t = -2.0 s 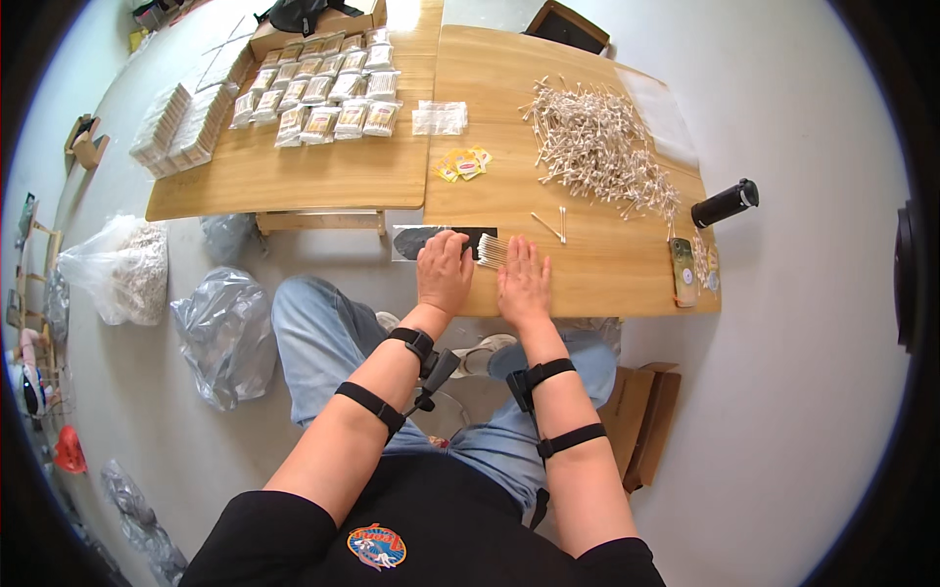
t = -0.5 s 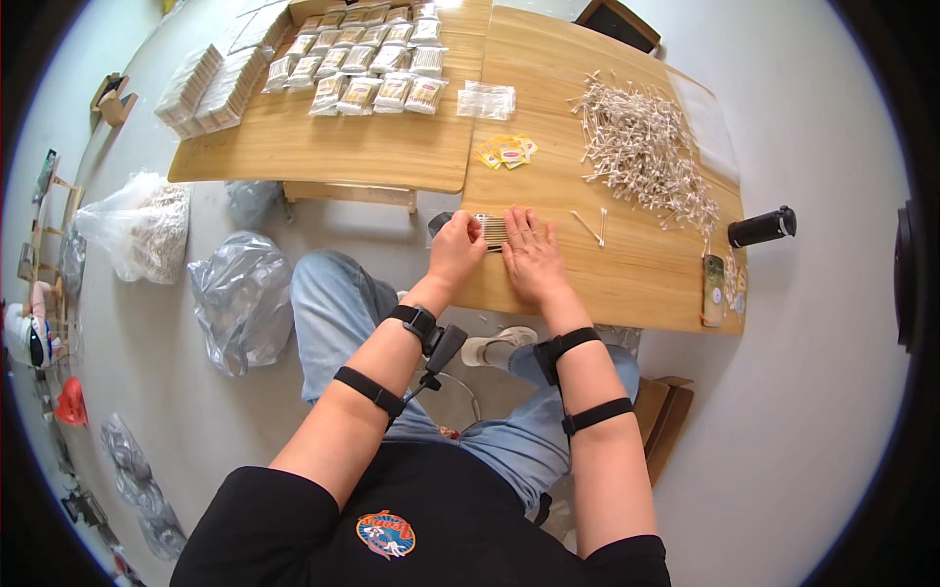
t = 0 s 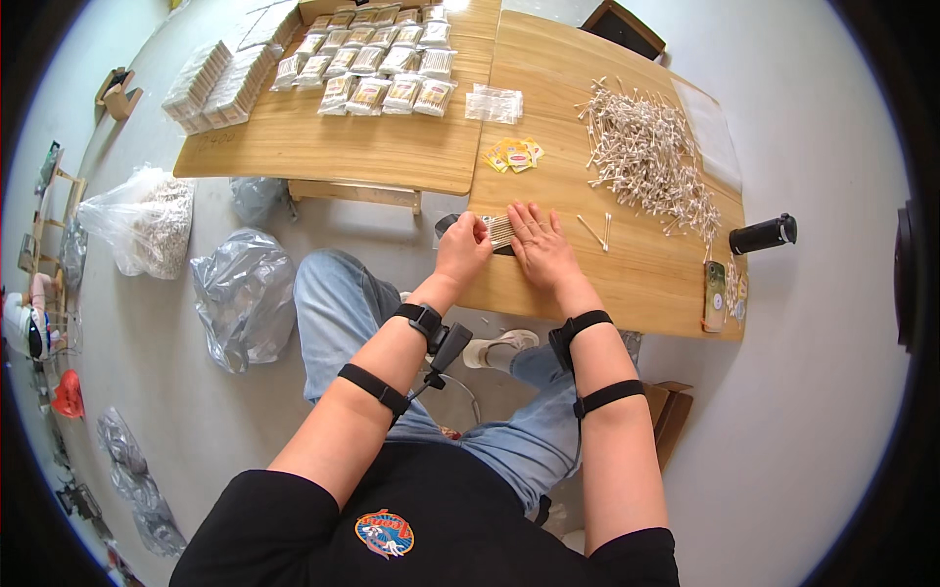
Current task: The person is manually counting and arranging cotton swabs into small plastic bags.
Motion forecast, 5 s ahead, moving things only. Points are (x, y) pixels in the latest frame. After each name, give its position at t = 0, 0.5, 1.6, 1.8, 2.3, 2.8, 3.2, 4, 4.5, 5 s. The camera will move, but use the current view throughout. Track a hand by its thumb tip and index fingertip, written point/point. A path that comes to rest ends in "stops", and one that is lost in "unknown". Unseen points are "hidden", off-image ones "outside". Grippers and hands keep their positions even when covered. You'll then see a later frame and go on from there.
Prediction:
row of cotton swabs: (499, 230) (499, 230) (487, 234) (480, 232) (476, 231) (474, 232) (473, 231) (477, 231) (487, 231) (476, 232)
left hand: (485, 236)/(478, 230) (487, 237)/(481, 231) (452, 211)/(436, 210) (454, 209)/(439, 210) (459, 211)/(444, 211) (467, 221)/(433, 212) (449, 219)/(425, 208) (472, 252)/(453, 217) (486, 254)/(479, 218) (529, 269)/(534, 233)
right hand: (514, 240)/(513, 207) (508, 241)/(513, 208) (490, 256)/(512, 222) (480, 256)/(507, 220) (475, 257)/(501, 219) unknown

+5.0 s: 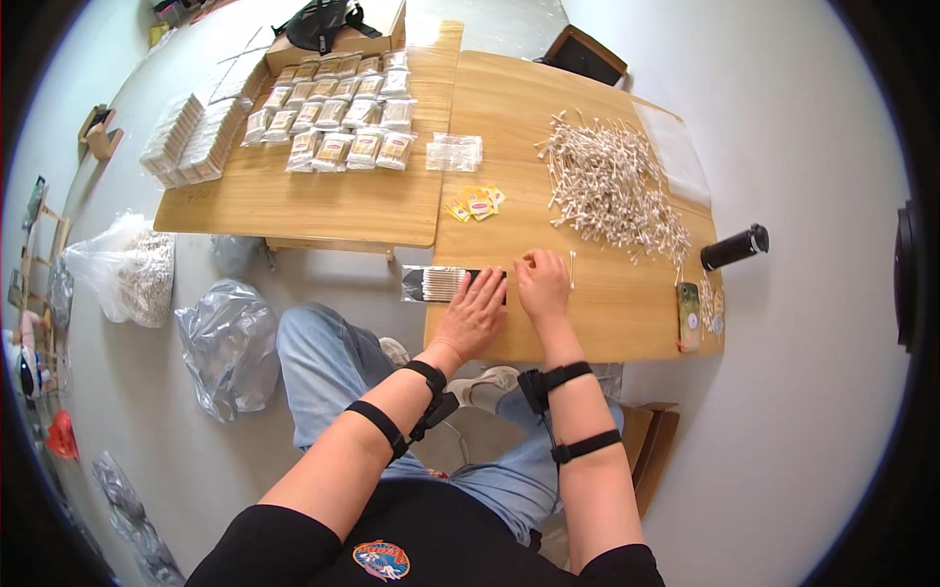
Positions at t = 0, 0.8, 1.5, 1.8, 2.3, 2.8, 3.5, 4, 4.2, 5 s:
yellow paper label: hidden (512, 208) (480, 281) (477, 279) (476, 278) (463, 283) (451, 283) stops
left hand: (499, 312)/(501, 278) (506, 324)/(515, 295) (428, 272)/(397, 256) (444, 271)/(399, 251) (444, 273)/(399, 247) (445, 272)/(400, 247) (442, 271)/(408, 250) (446, 276)/(417, 251) (448, 276)/(416, 252) (482, 293)/(464, 257)
right hand: (519, 265)/(528, 255) (510, 216)/(521, 218) (492, 272)/(492, 269) (490, 272)/(493, 269) (489, 269)/(492, 268) (475, 273)/(477, 271) (460, 268)/(464, 268) (454, 267)/(460, 270) (458, 265)/(463, 269) (560, 279)/(582, 275)

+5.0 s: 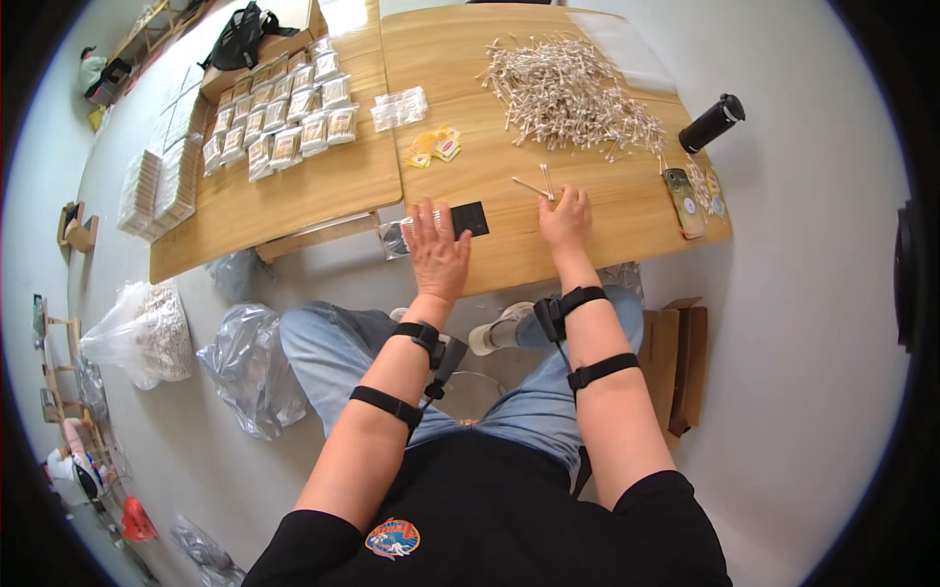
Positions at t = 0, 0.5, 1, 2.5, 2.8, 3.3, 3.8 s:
single cotton swab: (532, 188) (509, 200) (515, 243) (515, 243) (515, 243) hidden hidden
single cotton swab: (546, 181) (510, 199) (515, 240) (515, 240) (515, 240) hidden hidden
left hand: (465, 232)/(436, 201) (498, 253)/(490, 215) (499, 259)/(495, 222) (508, 255)/(498, 224) stops
right hand: (541, 198)/(562, 188) (521, 206)/(525, 203) (580, 189)/(598, 163) (560, 209)/(559, 202) (525, 226)/(525, 222) (518, 202)/(528, 199) (523, 223)/(531, 220)

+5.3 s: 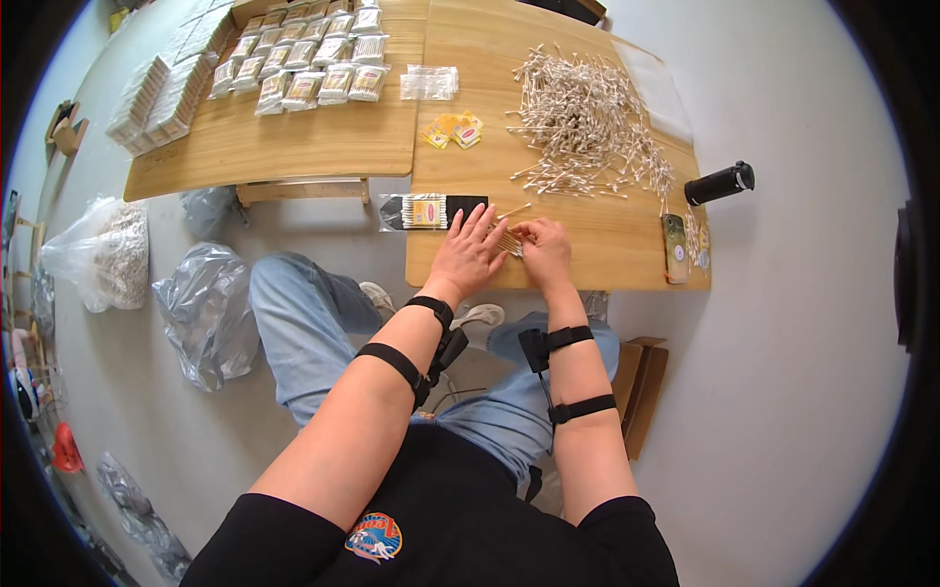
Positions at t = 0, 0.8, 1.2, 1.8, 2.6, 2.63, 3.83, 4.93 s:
right hand: (521, 235)/(517, 230) (532, 202)/(534, 187) (524, 223)/(523, 214) (538, 228)/(545, 219) (522, 225)/(526, 223) (533, 222)/(538, 219) (555, 217)/(558, 211) (520, 208)/(522, 204)

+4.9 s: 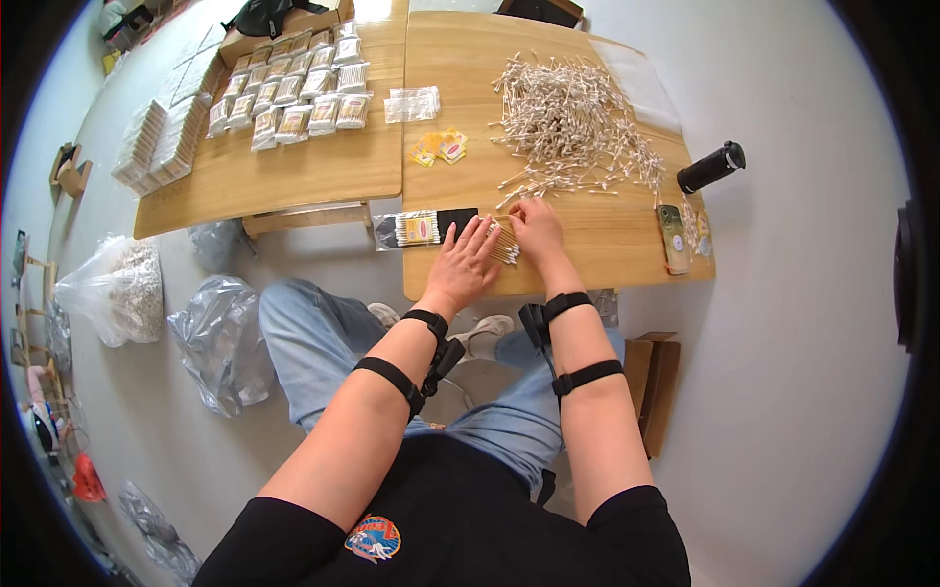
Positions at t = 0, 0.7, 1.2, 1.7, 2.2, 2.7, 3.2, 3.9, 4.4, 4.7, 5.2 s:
left hand: (498, 265)/(496, 226) (500, 266)/(498, 229) (500, 266)/(497, 228) (512, 244)/(509, 216) (492, 211)/(489, 189) (498, 248)/(498, 216) (499, 251)/(492, 217) (492, 259)/(484, 228) (495, 258)/(488, 225) (495, 260)/(490, 226) (490, 258)/(480, 223)
right hand: (514, 217)/(515, 212) (512, 219)/(516, 218) (530, 235)/(527, 233) (526, 249)/(529, 231) (489, 253)/(511, 222) (491, 261)/(510, 231) (492, 261)/(512, 230) (498, 261)/(514, 227) (502, 260)/(524, 223) (499, 265)/(508, 229) (508, 263)/(528, 222)

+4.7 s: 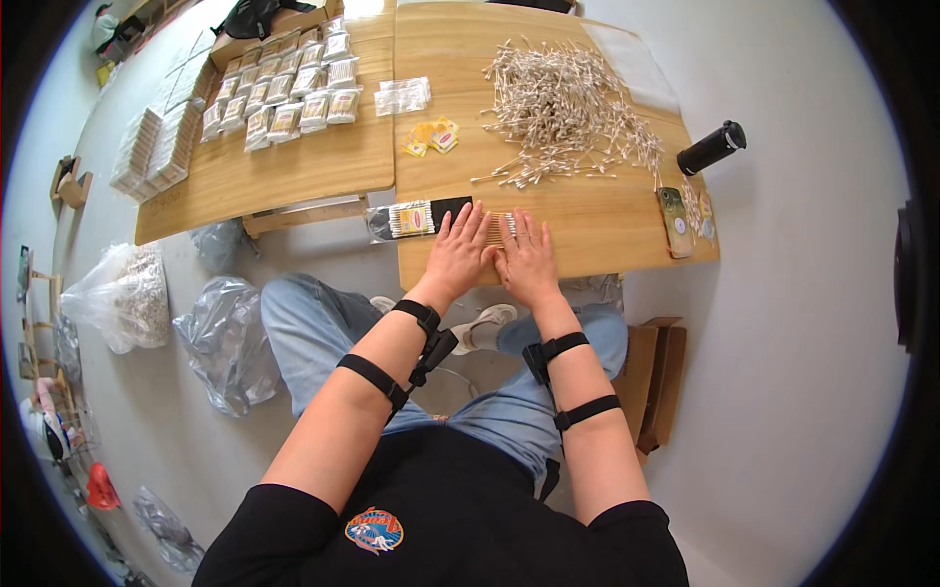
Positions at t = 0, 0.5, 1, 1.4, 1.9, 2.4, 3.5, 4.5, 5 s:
right hand: (496, 253)/(504, 216) (506, 251)/(525, 209) (493, 250)/(514, 208) (495, 247)/(512, 209) (498, 248)/(503, 212) (534, 240)/(522, 239) (527, 245)/(516, 243) (528, 242)/(515, 233) (529, 243)/(515, 229)

